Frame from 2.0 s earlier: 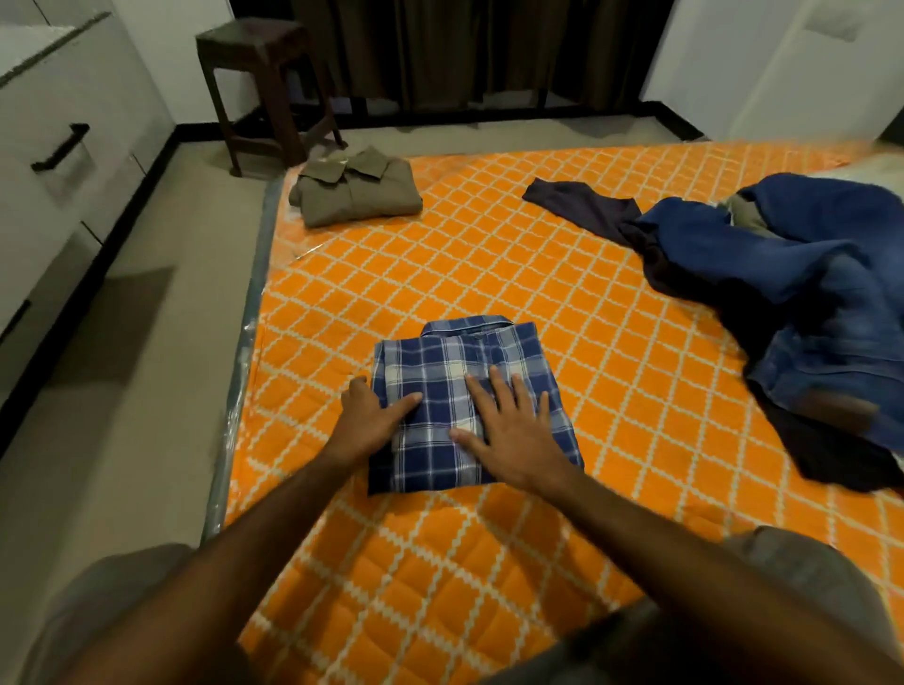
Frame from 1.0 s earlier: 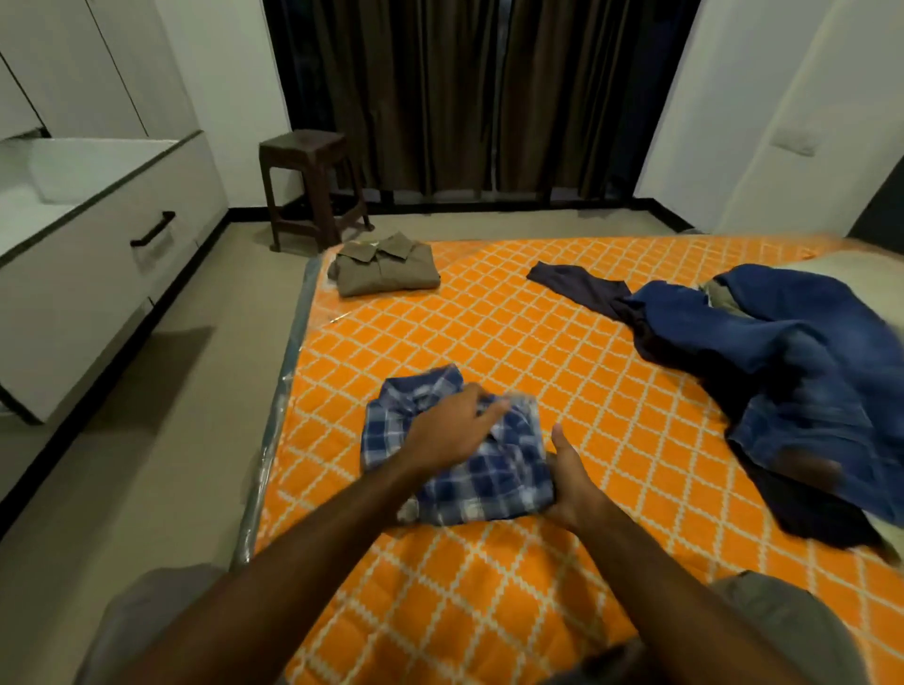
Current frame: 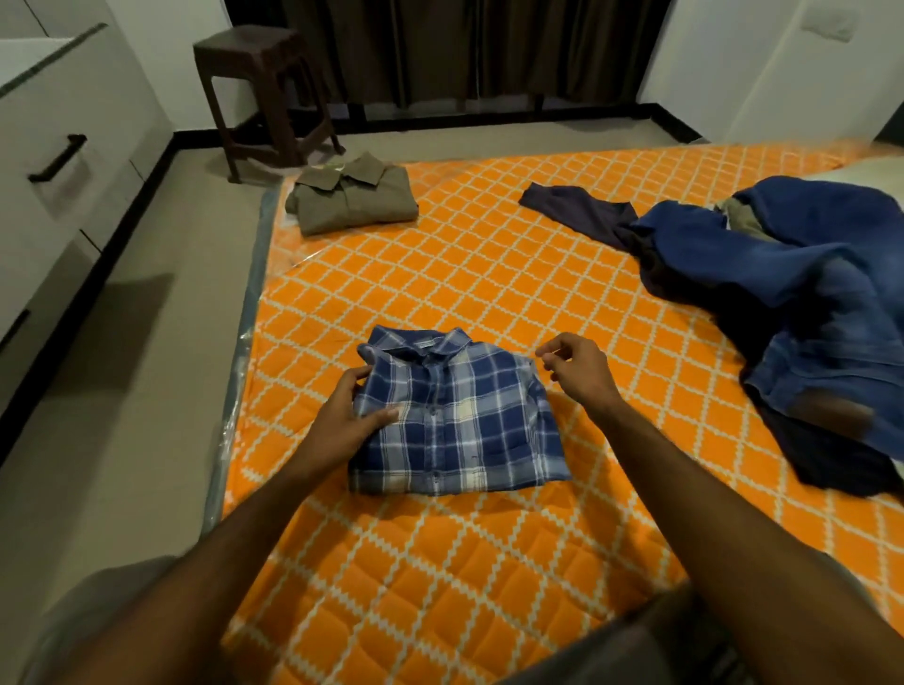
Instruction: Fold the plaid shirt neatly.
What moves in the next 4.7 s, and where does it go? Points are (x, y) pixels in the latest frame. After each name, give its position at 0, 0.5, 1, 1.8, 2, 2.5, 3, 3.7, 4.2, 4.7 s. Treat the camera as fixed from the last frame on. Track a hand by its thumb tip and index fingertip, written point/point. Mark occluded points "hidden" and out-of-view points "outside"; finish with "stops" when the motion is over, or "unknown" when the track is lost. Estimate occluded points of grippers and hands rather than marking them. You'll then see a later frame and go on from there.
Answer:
blue plaid shirt: (455, 417) (457, 410) (464, 408) (450, 413) (448, 410) (446, 408) (457, 411) (422, 333) (326, 112) (344, 173)
left hand: (400, 406)/(382, 369) (476, 429)/(498, 386) (477, 450)/(507, 410) (374, 342)/(373, 346) (383, 339)/(381, 355) (377, 345)/(375, 355) (383, 369)/(361, 363) (367, 286)/(371, 299) (284, 99)/(286, 104) (315, 192)/(307, 191)
right hand: (543, 354)/(540, 355) (489, 389)/(502, 372) (502, 375)/(511, 382) (445, 365)/(446, 331) (450, 381)/(463, 338) (490, 357)/(501, 333) (522, 346)/(534, 356) (478, 292)/(490, 277) (374, 100)/(386, 96) (394, 186)/(406, 189)

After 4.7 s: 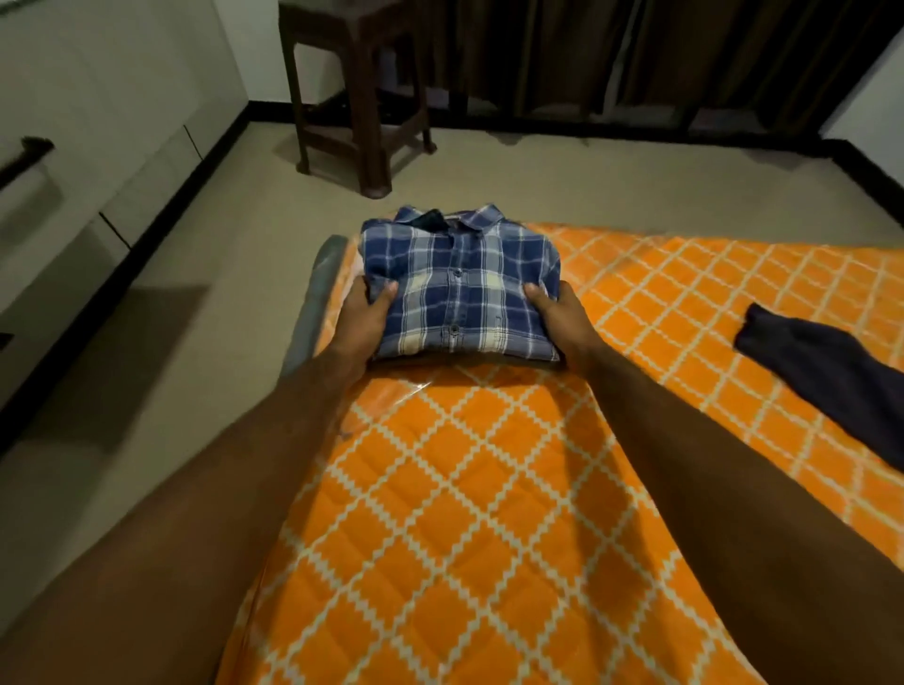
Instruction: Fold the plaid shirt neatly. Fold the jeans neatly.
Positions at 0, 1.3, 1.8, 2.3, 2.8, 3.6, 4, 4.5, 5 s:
blue plaid shirt: (459, 287) (559, 361) stops
left hand: (396, 282)/(383, 269) outside outside unknown
right hand: (527, 284)/(540, 281) outside outside unknown

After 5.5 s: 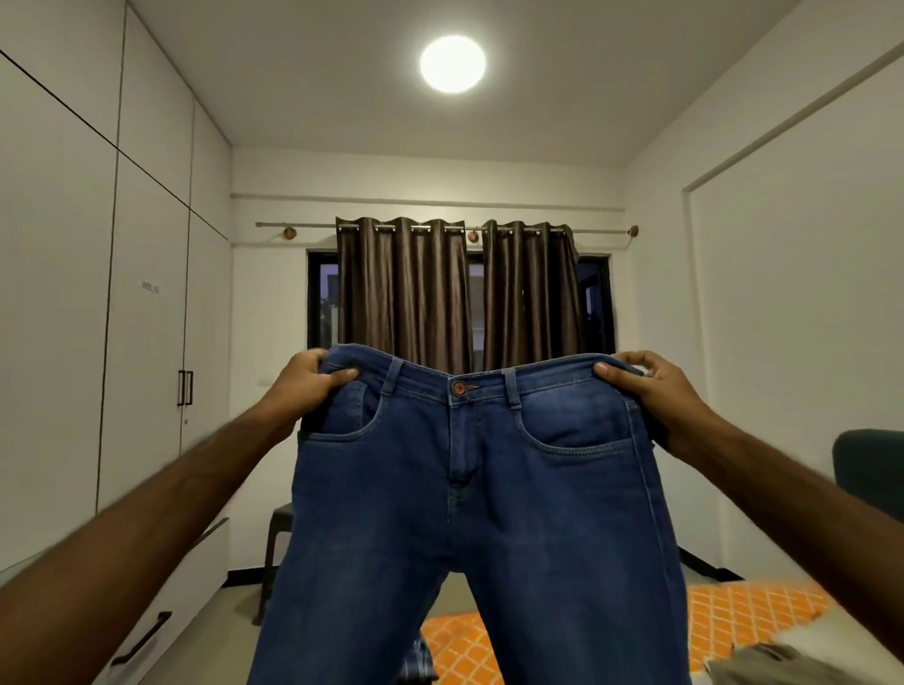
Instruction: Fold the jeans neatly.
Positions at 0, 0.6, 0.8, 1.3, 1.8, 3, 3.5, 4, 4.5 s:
blue jeans: (473, 530) (489, 623) (484, 592) (474, 576) (502, 554) (485, 388) (499, 624) outside outside
left hand: (357, 368)/(352, 363) (441, 463)/(443, 469) (492, 416)/(478, 417) (479, 397)/(461, 390) (442, 382)/(430, 348) (443, 108)/(448, 150) (464, 441)/(460, 438) (476, 587)/(476, 575) outside
right hand: (594, 365)/(601, 361) (538, 466)/(544, 476) (485, 422)/(501, 422) (490, 398)/(483, 382) (528, 367)/(520, 352) (569, 100)/(550, 134) (541, 437)/(542, 440) (547, 598)/(546, 588) outside

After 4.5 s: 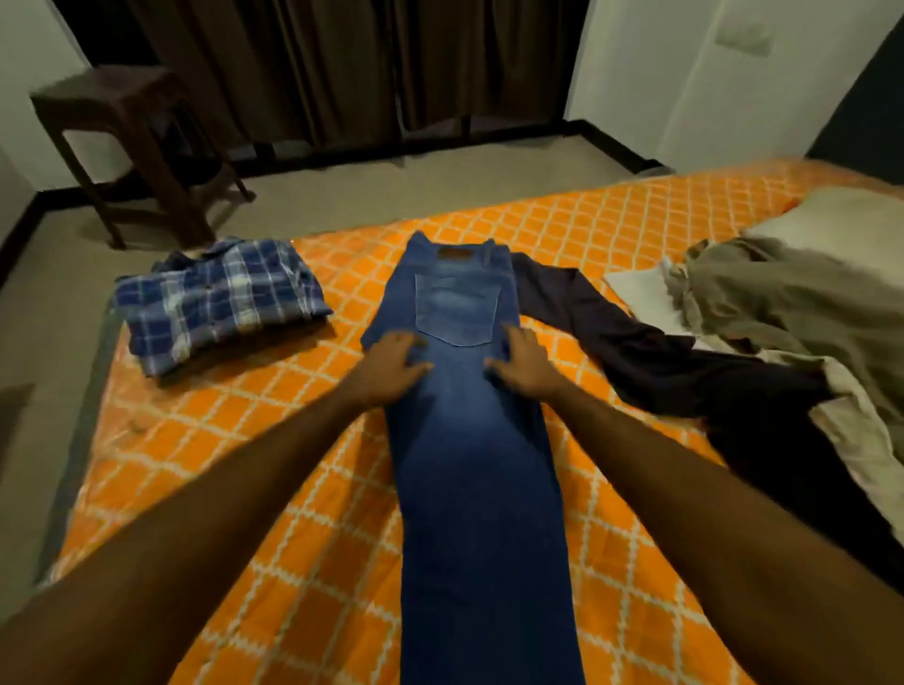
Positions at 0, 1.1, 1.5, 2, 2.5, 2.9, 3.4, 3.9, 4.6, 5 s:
blue jeans: (473, 438) outside outside outside outside outside outside outside outside outside
left hand: (438, 365)/(419, 355) outside outside outside outside outside outside outside outside outside
right hand: (480, 357)/(499, 341) outside outside outside outside outside outside outside outside outside

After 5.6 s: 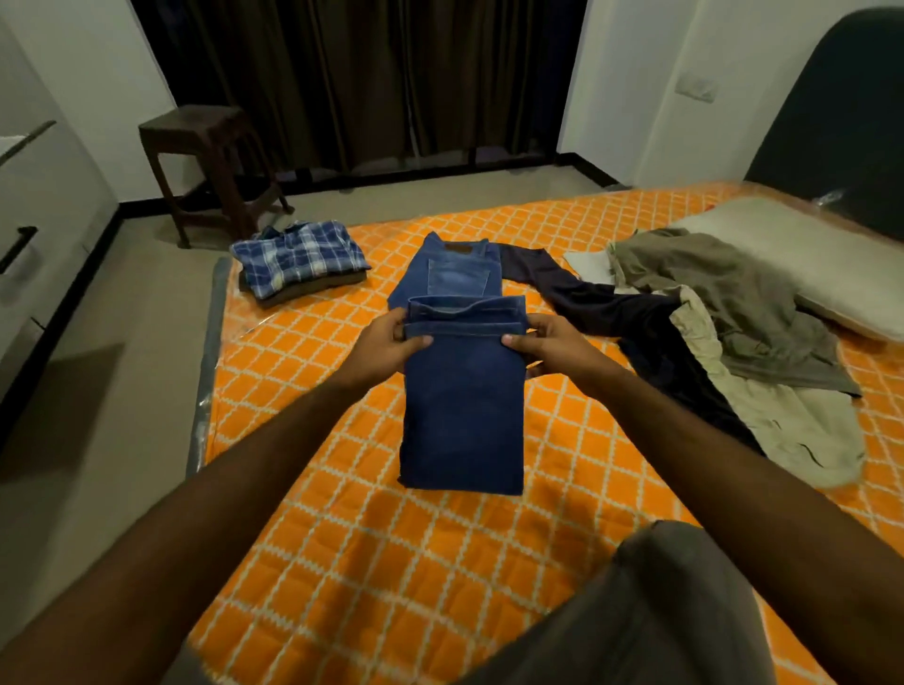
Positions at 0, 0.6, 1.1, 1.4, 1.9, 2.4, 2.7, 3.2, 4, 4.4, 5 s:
blue jeans: (462, 370) (458, 365) (460, 355) (456, 357) (458, 440) (459, 415) (458, 409) (462, 470) (467, 450) (460, 445) (425, 456)
left hand: (429, 336)/(429, 314) (436, 357)/(422, 330) (436, 453)/(443, 419) (427, 472)/(438, 446) (408, 530)/(405, 531) (436, 399)/(431, 358) (431, 514)/(442, 445) (425, 553)/(408, 541) (447, 437)/(421, 430) (459, 413)/(461, 398) (373, 430)/(342, 456)
right hand: (503, 337)/(499, 329) (481, 358)/(495, 334) (473, 482)/(467, 456) (470, 479)/(459, 449) (505, 534)/(474, 533) (492, 376)/(486, 352) (471, 537)/(463, 453) (504, 578)/(480, 566) (450, 473)/(469, 433) (460, 421)/(473, 386) (470, 420)/(464, 436)

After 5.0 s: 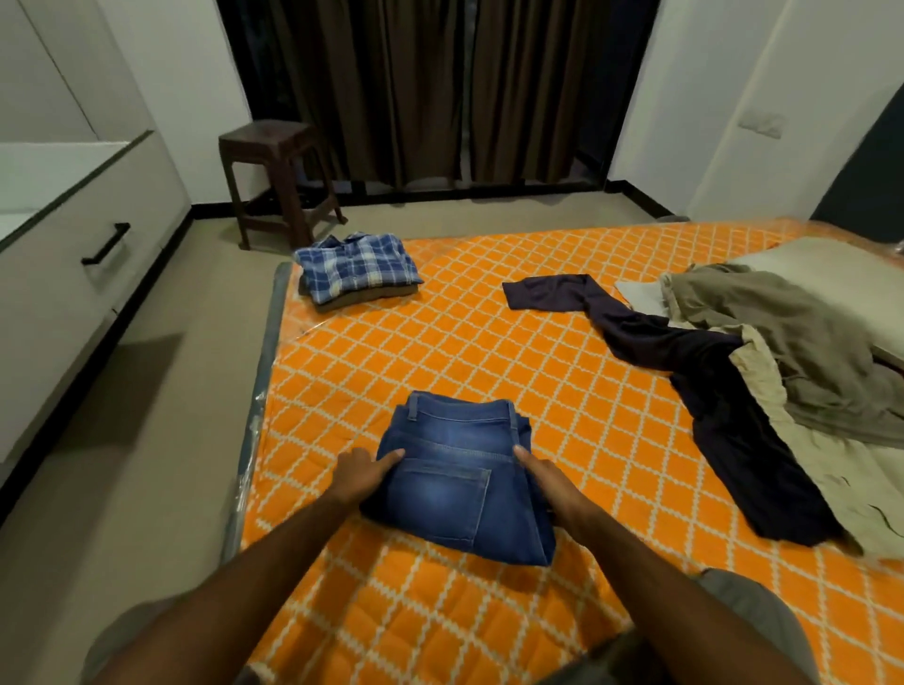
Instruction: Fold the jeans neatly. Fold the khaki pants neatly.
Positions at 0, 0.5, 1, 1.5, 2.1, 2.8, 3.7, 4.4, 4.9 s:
blue jeans: (459, 477) (414, 395) (358, 351) (338, 343) stops
dark navy garment: (699, 379) (699, 379) (699, 379) (699, 379) (699, 379) (617, 412) (587, 415) stops
light khaki pants: (833, 466) (833, 466) (833, 466) (833, 466) (833, 466) (833, 466) (731, 439) (758, 448) outside
olive drawstring pants: (791, 339) (791, 339) (791, 339) (791, 339) (791, 339) (791, 339) (791, 339) (765, 318) (750, 296)
left hand: (414, 447)/(380, 470) (372, 359)/(371, 362) (322, 336)/(297, 327) (386, 378)/(383, 350) (628, 438)/(613, 408) (610, 370)/(598, 370) (608, 416)/(630, 390) (680, 380)/(645, 378) (608, 302)/(592, 285)
right hand: (511, 446)/(503, 462) (430, 374)/(444, 356) (371, 335)/(401, 329) (467, 382)/(477, 368) (701, 443)/(732, 415) (618, 394)/(614, 384) (657, 448)/(670, 442) (784, 304)/(782, 304) (740, 238)/(730, 248)

